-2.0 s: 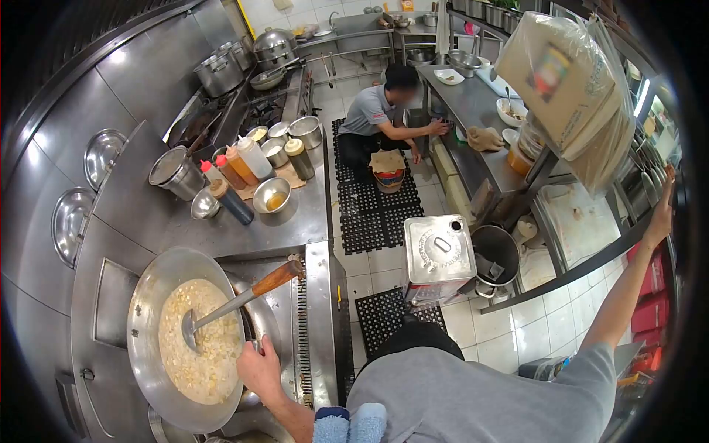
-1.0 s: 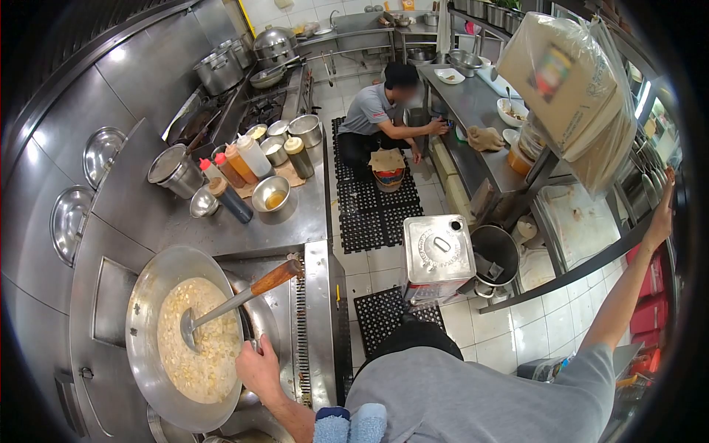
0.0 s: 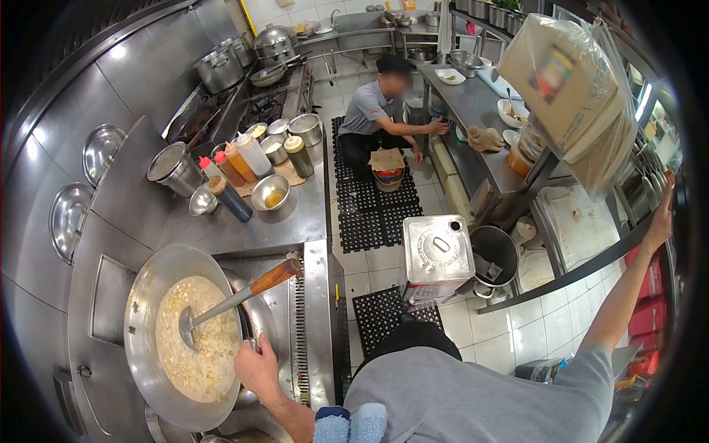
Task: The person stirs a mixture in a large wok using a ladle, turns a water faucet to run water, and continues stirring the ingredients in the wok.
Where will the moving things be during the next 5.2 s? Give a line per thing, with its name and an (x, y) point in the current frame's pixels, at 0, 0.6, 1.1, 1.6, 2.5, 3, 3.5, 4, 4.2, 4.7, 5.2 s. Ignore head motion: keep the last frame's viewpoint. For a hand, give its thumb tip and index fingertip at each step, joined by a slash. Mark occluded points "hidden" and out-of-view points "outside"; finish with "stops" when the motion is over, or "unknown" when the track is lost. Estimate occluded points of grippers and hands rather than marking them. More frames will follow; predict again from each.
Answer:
large steel wok: (185, 336) (185, 336) (185, 336) (185, 336) (184, 337) (184, 336) (184, 337) (179, 343) (177, 353) stops

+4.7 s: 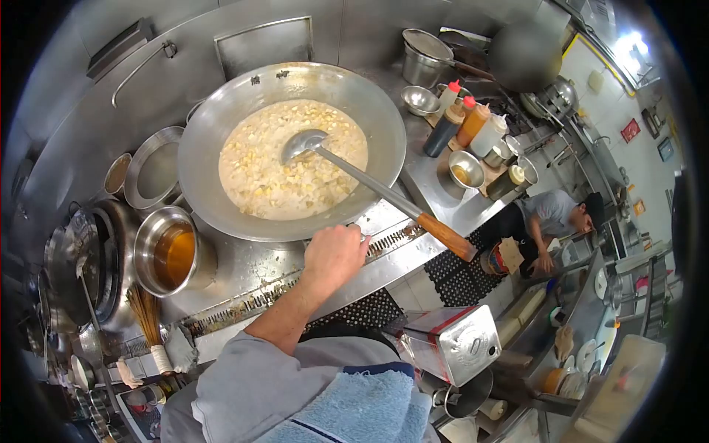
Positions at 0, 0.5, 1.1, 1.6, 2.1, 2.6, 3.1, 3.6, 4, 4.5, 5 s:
long metal ladle with wooden handle: (374, 186) (374, 186) (374, 186) (374, 186) (374, 186) (364, 180) (354, 120) (356, 152) (408, 181) (386, 128) (378, 167)
right hand: (521, 390)/(529, 387) (458, 328)/(462, 316) (448, 327)/(449, 313) (442, 325)/(443, 312) (468, 275)/(468, 268) (402, 222)/(399, 183) (367, 143)/(364, 139) (392, 179)/(378, 163) (460, 221)/(439, 183) (397, 157)/(388, 134) (411, 204)/(394, 173)

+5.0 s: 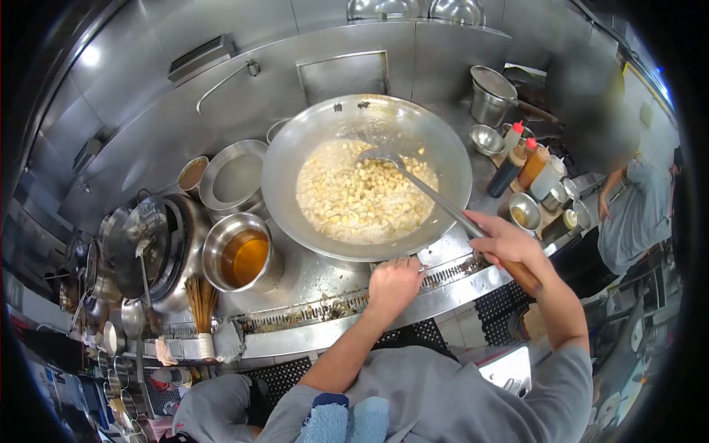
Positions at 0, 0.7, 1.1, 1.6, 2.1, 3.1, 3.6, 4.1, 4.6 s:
long metal ladle with wooden handle: (445, 205) (447, 204) (426, 207) (434, 216) (443, 221) (453, 207) (458, 201) (458, 209) (458, 213)
thin metal swivel faucet spout: (222, 82) (222, 82) (222, 82) (222, 82) (222, 82) (222, 82) (222, 82) (225, 82) (269, 72)
left hand: (425, 271)/(411, 272) (424, 271)/(412, 272) (424, 271)/(411, 272) (425, 269)/(412, 272) (428, 271)/(409, 277) (431, 274)/(418, 273) (202, 140)/(205, 133) (209, 100)/(203, 102) (271, 67)/(273, 73)
right hand: (470, 242)/(460, 213) (479, 250)/(466, 217) (448, 240)/(439, 207) (465, 257)/(454, 218) (484, 271)/(471, 233) (467, 264)/(470, 231) (466, 269)/(470, 234) (464, 274)/(470, 237) (463, 276)/(470, 239)

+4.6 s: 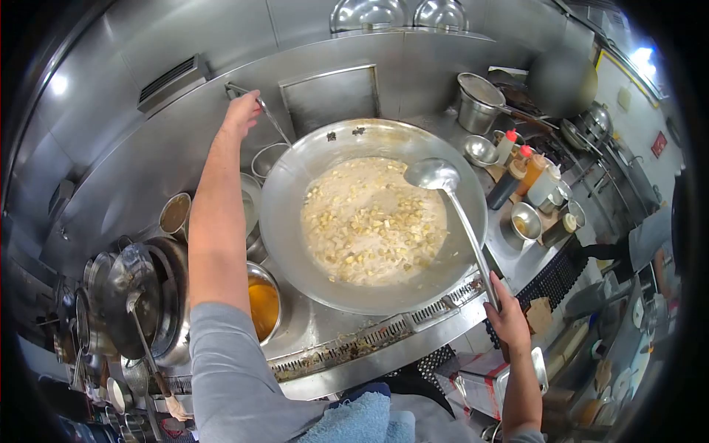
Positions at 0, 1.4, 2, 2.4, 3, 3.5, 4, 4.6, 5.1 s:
left hand: (257, 92)/(258, 99) (261, 119)/(261, 97) stops

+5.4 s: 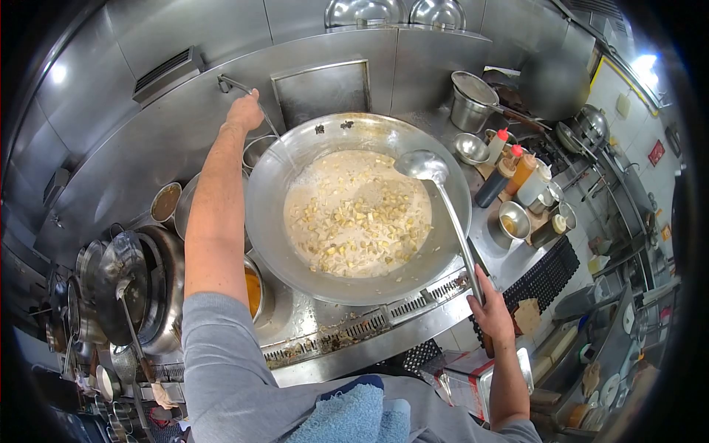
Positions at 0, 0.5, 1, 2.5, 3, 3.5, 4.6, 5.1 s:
long metal ladle with wooden handle: (460, 234) (460, 234) (460, 233) (464, 237) (420, 189) (431, 242) (454, 221) (450, 232)
thin metal swivel faucet spout: (245, 90) (246, 89) (244, 88) (200, 103) stops
left hand: (255, 111)/(254, 90) (256, 113)/(255, 91) (255, 114)/(255, 90) (204, 152)/(206, 140) (432, 321)/(426, 306) (432, 313)/(421, 305) stops
right hand: (470, 301)/(479, 265) (470, 301)/(479, 265) (471, 300)/(479, 264) (477, 295)/(483, 262) (427, 206)/(423, 198) (454, 267)/(438, 250) (477, 248)/(461, 219) (457, 252)/(445, 238)

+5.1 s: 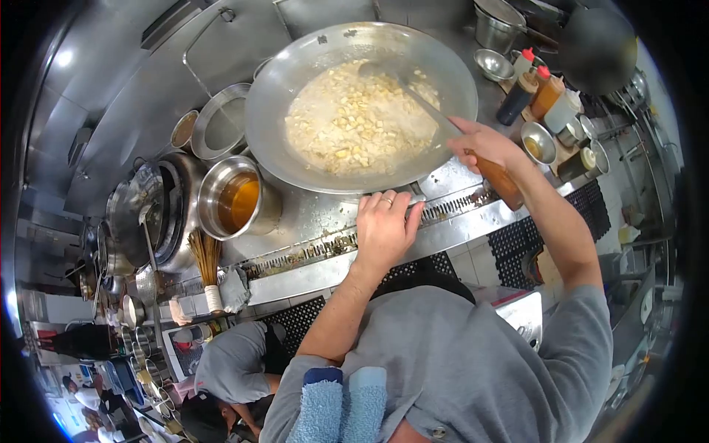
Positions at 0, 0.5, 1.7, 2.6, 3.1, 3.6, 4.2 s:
long metal ladle with wooden handle: (443, 122) (470, 114) (402, 128) (437, 136) (440, 111) (443, 139) (407, 93)
right hand: (451, 143)/(441, 131) (473, 140)/(470, 111) (431, 154)/(410, 122) (471, 167)/(454, 132) (466, 140)/(450, 109) (474, 173)/(455, 138) (419, 110)/(414, 88)

